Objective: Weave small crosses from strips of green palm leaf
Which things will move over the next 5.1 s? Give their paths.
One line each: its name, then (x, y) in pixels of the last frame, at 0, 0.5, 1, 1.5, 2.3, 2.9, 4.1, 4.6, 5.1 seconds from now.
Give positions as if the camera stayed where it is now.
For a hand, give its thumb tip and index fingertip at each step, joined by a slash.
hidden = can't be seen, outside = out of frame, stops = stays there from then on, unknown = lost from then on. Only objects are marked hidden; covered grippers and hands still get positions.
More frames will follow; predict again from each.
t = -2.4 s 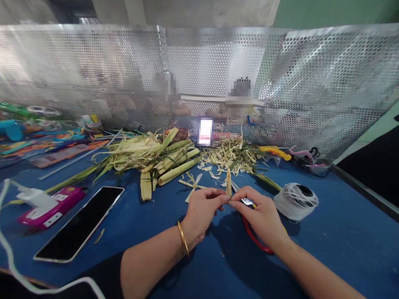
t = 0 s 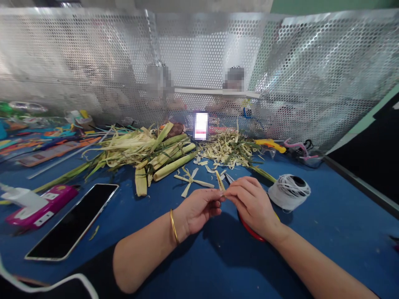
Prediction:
small folded palm leaf strip: (221, 184) (221, 181) (224, 181) (229, 177) (221, 179) (225, 181) (223, 182) (229, 184) (222, 182)
left hand: (224, 196)/(224, 196) (228, 191)/(225, 195) (225, 192)/(225, 191) (227, 191)/(227, 190) (228, 190)/(223, 192) (226, 189)/(226, 194) (227, 191)/(224, 194) (232, 193)/(230, 196) (225, 190)/(221, 197)
right hand: (229, 194)/(222, 197) (230, 192)/(227, 198) (230, 192)/(228, 198) (229, 190)/(229, 192) (228, 191)/(227, 196) (229, 190)/(227, 197) (230, 191)/(228, 197) (228, 192)/(232, 197) (230, 193)/(225, 194)

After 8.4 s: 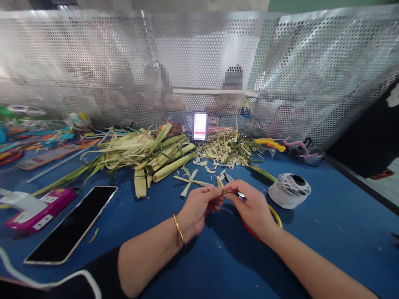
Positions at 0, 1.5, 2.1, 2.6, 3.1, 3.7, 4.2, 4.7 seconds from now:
small folded palm leaf strip: (221, 185) (224, 186) (225, 187) (227, 191) (224, 190) (228, 192) (228, 188) (225, 189)
left hand: (227, 190)/(223, 195) (226, 189)/(224, 195) (227, 192)/(226, 192) (230, 193)/(228, 196) (228, 189)/(225, 194) (228, 192)/(231, 193) (230, 189)/(228, 190) (227, 188)/(224, 190)

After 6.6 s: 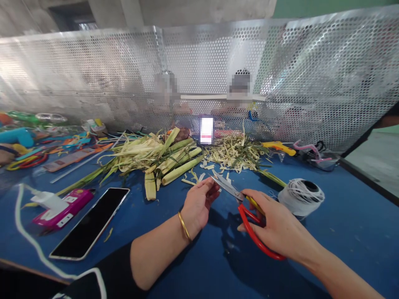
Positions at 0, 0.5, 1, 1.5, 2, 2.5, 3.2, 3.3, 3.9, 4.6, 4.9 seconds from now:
small folded palm leaf strip: (213, 180) (215, 181) (218, 181) (226, 188) (239, 203) (238, 202) (238, 209) (234, 201) (233, 202) (236, 207) (236, 207)
red and yellow handled scissors: (247, 207) (249, 208) (249, 205) (248, 217) (249, 220) (257, 219) stops
left hand: (213, 181)/(214, 181) (216, 182)/(216, 183) (216, 181)/(218, 182) (230, 185)/(226, 190) (242, 202)/(236, 204) (239, 201)/(234, 202) (238, 206)/(237, 209) (233, 201)/(233, 204) (234, 200)/(232, 204) (238, 205)/(236, 209) (237, 204)/(237, 213)
right hand: (240, 222)/(239, 194) (246, 213)/(237, 196) (246, 209)/(241, 202) (250, 219)/(250, 214) (254, 222)/(246, 211) (261, 218)/(262, 218) (241, 210)/(241, 217) (252, 199)/(246, 200) (274, 193)/(264, 191) (251, 215)/(242, 217) (239, 239)/(231, 239)

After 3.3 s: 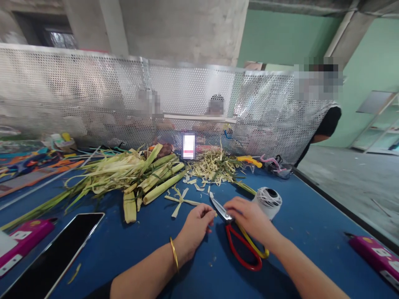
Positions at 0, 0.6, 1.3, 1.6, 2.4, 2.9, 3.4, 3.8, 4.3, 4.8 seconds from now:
small folded palm leaf strip: (215, 213) (214, 214) (217, 218) (217, 219) (206, 207) (204, 202) (202, 202) (202, 202) (204, 206) (210, 210)
red and yellow handled scissors: (234, 228) (234, 228) (234, 228) (234, 228) (234, 228) (234, 228) (243, 235) (289, 261) (263, 235) (261, 243)
spool of white thread: (268, 203) (268, 203) (268, 203) (268, 203) (268, 212) (279, 210) stops
left hand: (215, 213)/(215, 216) (215, 213)/(214, 217) (218, 216)/(217, 221) (218, 216)/(218, 224) (208, 204)/(203, 210) (204, 202)/(201, 207) (203, 199)/(198, 204) (203, 200)/(198, 205) (206, 204)/(202, 208) (214, 210)/(208, 212)
right hand: (231, 210)/(226, 212) (248, 202)/(241, 202) (230, 225)/(223, 228) (220, 249)/(214, 251) (263, 204)/(263, 192) (243, 180)/(246, 167) (256, 254)/(241, 221) (292, 254)/(279, 264) (249, 231)/(251, 237) (230, 223)/(224, 210)

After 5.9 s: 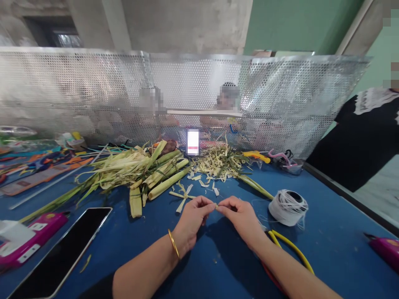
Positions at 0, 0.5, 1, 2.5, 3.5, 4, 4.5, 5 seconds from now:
small folded palm leaf strip: (216, 206) (216, 208) (227, 195) (219, 205) (229, 195) (220, 207) (220, 205) (221, 208)
woven palm leaf cross: (185, 196) (185, 196) (187, 195) (216, 206) (217, 204) (217, 207) stops
left hand: (217, 205)/(211, 208) (216, 208)/(211, 210) (195, 187)/(188, 199) (221, 211)/(222, 203) (212, 196)/(218, 203) (217, 206)/(221, 203) (223, 208)/(221, 204) (226, 213)/(223, 205)
right hand: (216, 206)/(217, 210) (218, 208)/(218, 215) (228, 197)/(229, 203) (221, 205)/(222, 212) (232, 196)/(232, 201) (223, 204)/(222, 211) (222, 204)/(222, 209) (222, 207)/(224, 212)

